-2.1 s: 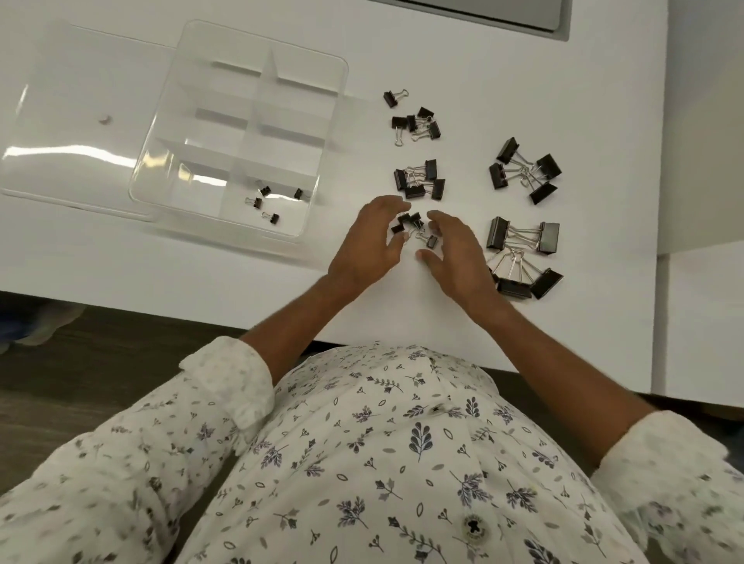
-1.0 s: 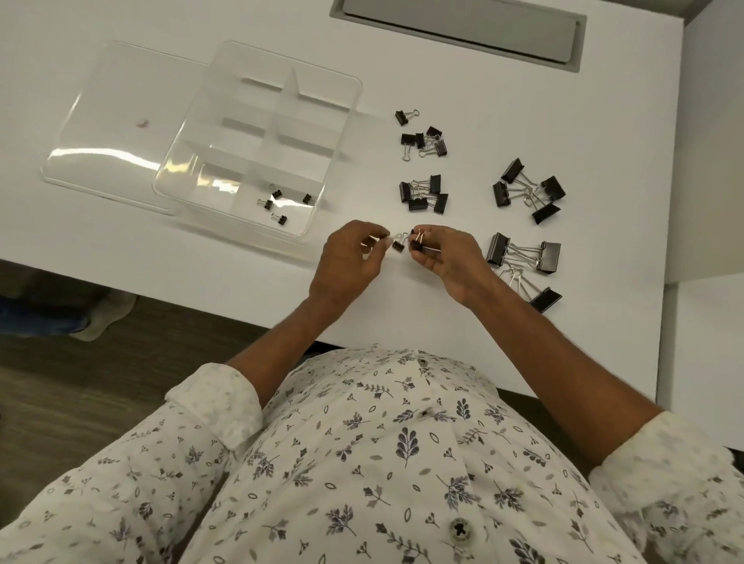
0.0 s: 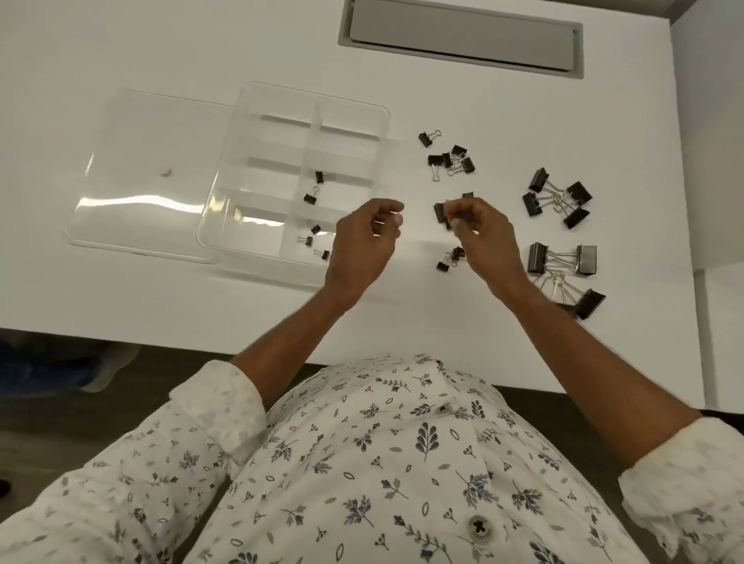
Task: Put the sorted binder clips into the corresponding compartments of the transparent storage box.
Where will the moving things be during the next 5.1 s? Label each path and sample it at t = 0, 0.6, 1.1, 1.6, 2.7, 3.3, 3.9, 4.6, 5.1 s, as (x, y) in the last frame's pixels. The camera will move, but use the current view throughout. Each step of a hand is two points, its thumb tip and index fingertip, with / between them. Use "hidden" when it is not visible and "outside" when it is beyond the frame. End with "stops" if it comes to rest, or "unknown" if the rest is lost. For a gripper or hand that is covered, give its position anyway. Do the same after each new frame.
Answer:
small black binder clip: (443, 265) (441, 267) (441, 248) (373, 190) (325, 196) stops
small black binder clip: (457, 254) (461, 263) (462, 250) (414, 206) (335, 199) stops
medium black binder clip: (455, 222) (455, 222) (455, 222) (455, 222) (455, 222) (457, 228) (444, 229) (445, 228) (434, 224)
medium black binder clip: (477, 219) (477, 219) (477, 219) (477, 219) (477, 219) (489, 229) (518, 238) (495, 255) (486, 216)
medium black binder clip: (441, 213) (441, 213) (441, 213) (441, 213) (441, 213) (443, 223) (497, 255) (487, 247) (461, 218)
left hand: (399, 223)/(404, 215) (449, 276)/(446, 260) (443, 256)/(440, 252) (367, 189)/(376, 193) (446, 233)/(443, 224) (455, 238)/(447, 217) (444, 235)/(447, 226) (449, 236)/(448, 225) (439, 231)/(437, 219)
right hand: (461, 232)/(452, 209) (461, 267)/(461, 264) (465, 240)/(459, 239) (412, 183)/(397, 189) (483, 227)/(484, 204) (485, 240)/(494, 223) (507, 245)/(515, 232) (487, 258)/(498, 255) (463, 220)/(483, 217)

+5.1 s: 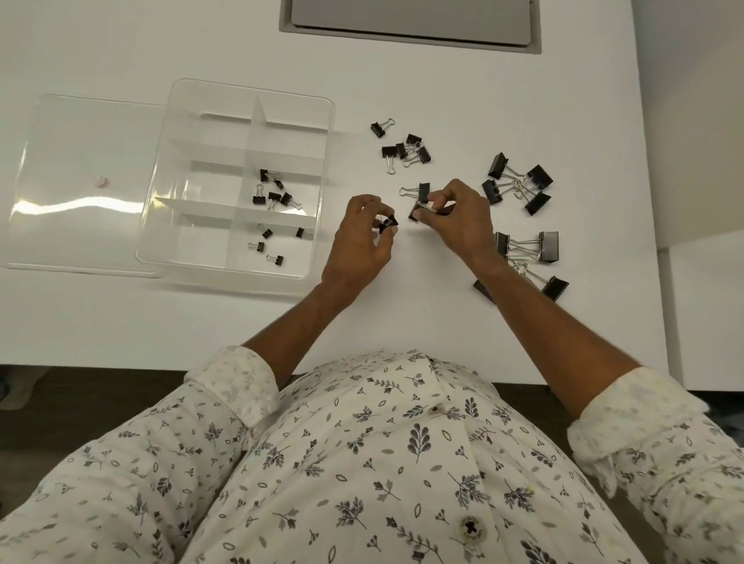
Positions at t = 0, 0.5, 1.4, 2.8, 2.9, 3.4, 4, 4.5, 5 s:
medium black binder clip: (387, 222) (331, 168) (267, 140) stops
medium black binder clip: (441, 209) (376, 182) (311, 143) stops
medium black binder clip: (416, 213) (416, 212) (416, 210) (288, 136) (288, 126) (279, 127) stops
medium black binder clip: (422, 192) (422, 192) (422, 192) (324, 129) (305, 132) stops
black binder clip: (389, 154) (389, 154) (389, 154) (389, 154) (389, 154) (389, 154) (387, 166) (386, 175) (386, 196)
bunch of black binder clips: (422, 155) (422, 155) (422, 155) hidden hidden hidden (431, 182) (426, 162) (404, 160)
left hand: (392, 229)/(390, 216) (327, 172)/(324, 161) (367, 174)/(375, 166) (269, 103)/(283, 142) (259, 102)/(277, 140) (319, 131)/(323, 118) (386, 166)/(392, 147) (387, 182)/(379, 169) (387, 202)/(380, 188)
right hand: (418, 215)/(438, 210) (363, 165)/(360, 170) (438, 188)/(408, 169) (331, 117)/(323, 128) (326, 113)/(319, 120) (413, 153)/(400, 141) (428, 183)/(426, 175) (429, 169)/(414, 142) (406, 168)/(403, 153)

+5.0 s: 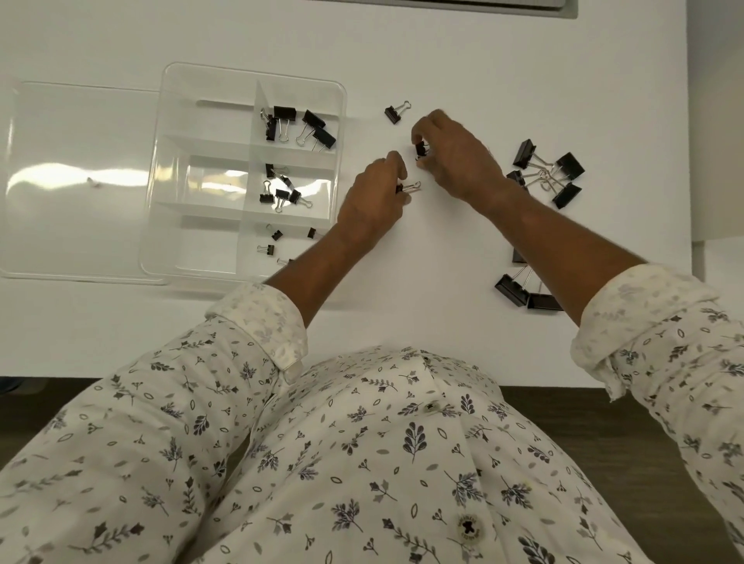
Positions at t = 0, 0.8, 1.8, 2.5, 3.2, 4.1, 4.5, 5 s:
black binder clip: (402, 188) (247, 134) (202, 105) stops
bunch of black binder clips: (422, 149) (308, 131) hidden (222, 117) stops
black binder clip: (394, 114) (394, 114) (394, 114) (394, 116) hidden (189, 108) (203, 115) (224, 126)
black binder clip: (432, 134) (435, 144) (435, 144) (433, 162) (450, 198) (233, 98) (240, 109) (247, 123)
left hand: (404, 198)/(397, 182) (231, 119)/(242, 126) (218, 102)/(232, 94) (373, 135)/(384, 115) (406, 140)/(406, 134) (180, 88)/(188, 104) (247, 93)/(260, 89) (435, 200)/(445, 197)
right hand: (425, 160)/(422, 143) (293, 114)/(287, 119) (321, 133)/(293, 119) (448, 183)/(435, 166) (451, 201)/(453, 199) (238, 94)/(232, 89) (330, 156)/(323, 147) (519, 281)/(519, 271)

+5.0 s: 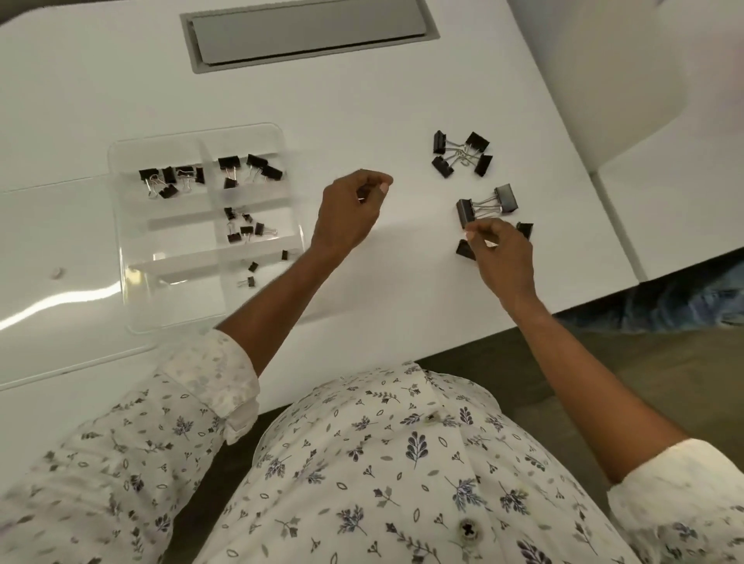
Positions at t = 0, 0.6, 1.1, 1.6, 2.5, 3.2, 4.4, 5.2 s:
large black binder clip: (465, 249) (476, 259) (452, 267) (296, 253) (163, 246) stops
large black binder clip: hidden (500, 265) (495, 267) (374, 239) (195, 227) (194, 240) stops
large black binder clip: (466, 213) (466, 213) (466, 213) (466, 213) (466, 213) (466, 213) (465, 226) (444, 236)
left hand: (383, 187)/(390, 183) (483, 275)/(475, 258) (466, 274)/(456, 263) (312, 255)/(299, 241) (141, 248)/(133, 217) (300, 233)/(300, 206) (477, 238)/(472, 214) (459, 246)/(448, 221)
right hand: (474, 236)/(470, 228) (507, 280)/(507, 263) (493, 275)/(500, 266) (368, 248)/(377, 238) (169, 242)/(179, 225) (349, 235)/(353, 230) (534, 224)/(533, 191) (507, 214)/(503, 186)

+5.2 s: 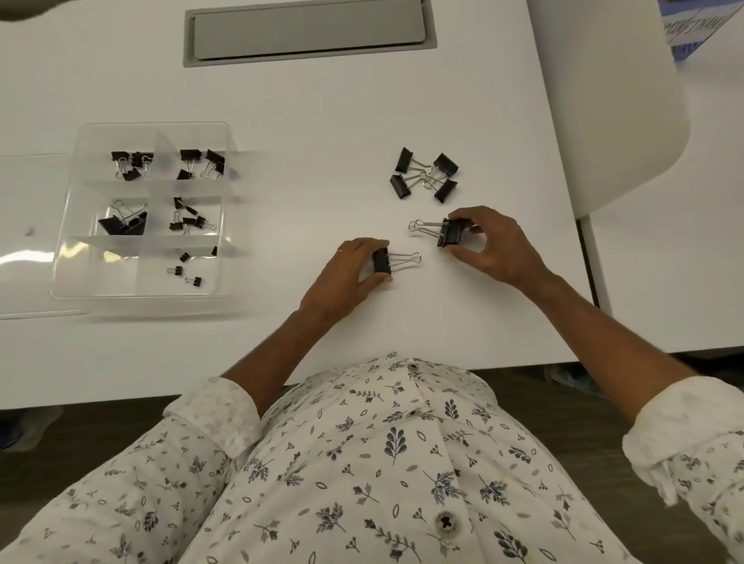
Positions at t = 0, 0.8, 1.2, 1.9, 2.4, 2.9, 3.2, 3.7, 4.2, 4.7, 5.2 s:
large black binder clip: (382, 261) (108, 202) (110, 207) stops
pair of large black binder clips: (450, 231) (242, 209) (156, 199) (146, 201) (139, 202) stops
medium-large black binder clip: (400, 186) (400, 186) (400, 186) (400, 186) (400, 186) (400, 186) (403, 188) (354, 225) (119, 259) (109, 276) (104, 275)
medium-large black binder clip: (445, 190) (445, 190) (445, 190) (445, 190) (445, 190) (443, 200) (446, 235) (412, 240) (207, 245) (114, 258) (125, 265)
left hand: (386, 274)/(383, 245) (103, 216)/(77, 180) (82, 219)/(71, 188) (145, 220)/(147, 196) (296, 231)/(297, 203) (384, 226)/(381, 195) (405, 212)/(404, 189) (347, 234)/(344, 229) (95, 272)/(88, 262) (56, 282)/(41, 262) (165, 247)/(163, 226)
right hand: (451, 250)/(454, 218) (221, 229)/(232, 194) (124, 217)/(137, 184) (204, 225)/(217, 205) (345, 224)/(358, 205) (435, 230)/(443, 203) (447, 252)/(447, 236) (404, 247)/(407, 236) (188, 255)/(192, 246) (80, 275)/(88, 258) (226, 241)/(230, 232)

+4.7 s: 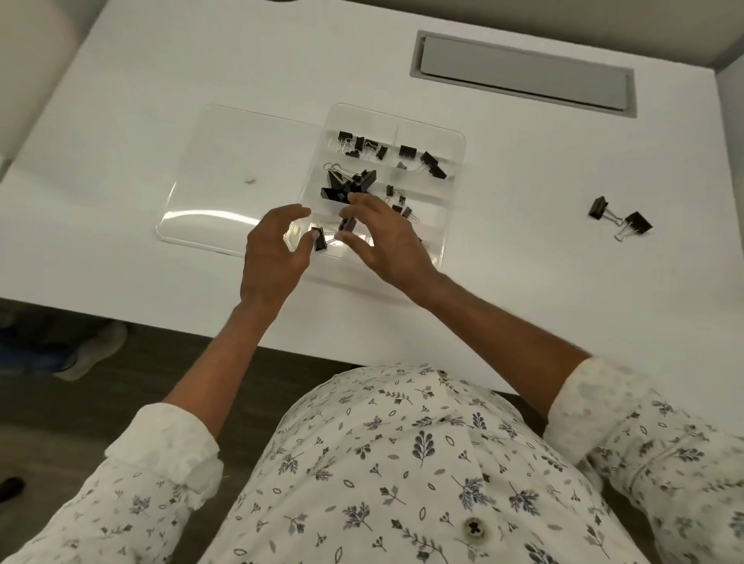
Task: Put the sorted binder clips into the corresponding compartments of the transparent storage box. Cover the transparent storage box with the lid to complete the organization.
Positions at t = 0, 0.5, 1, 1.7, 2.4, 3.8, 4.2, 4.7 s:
medium-large black binder clip: (348, 224) (348, 233) (349, 240) stops
medium-large black binder clip: (598, 208) (598, 208) (598, 208) (600, 212) (502, 224) (308, 237) stops
medium-large black binder clip: (637, 223) (637, 223) (628, 227) (643, 278) (567, 251) (331, 246) stops
left hand: (315, 233)/(309, 211) (421, 229)/(423, 210) (558, 236)/(563, 214) (595, 220)/(604, 202) (508, 235)/(497, 212) (238, 263)/(218, 239) (201, 244)/(172, 222) (168, 193)/(156, 191)
right hand: (344, 233)/(347, 219) (472, 238)/(471, 230) (650, 253)/(637, 221) (657, 290)/(651, 280) (570, 258)/(573, 248) (272, 281)/(270, 256) (228, 268)/(232, 232) (232, 245)/(254, 213)

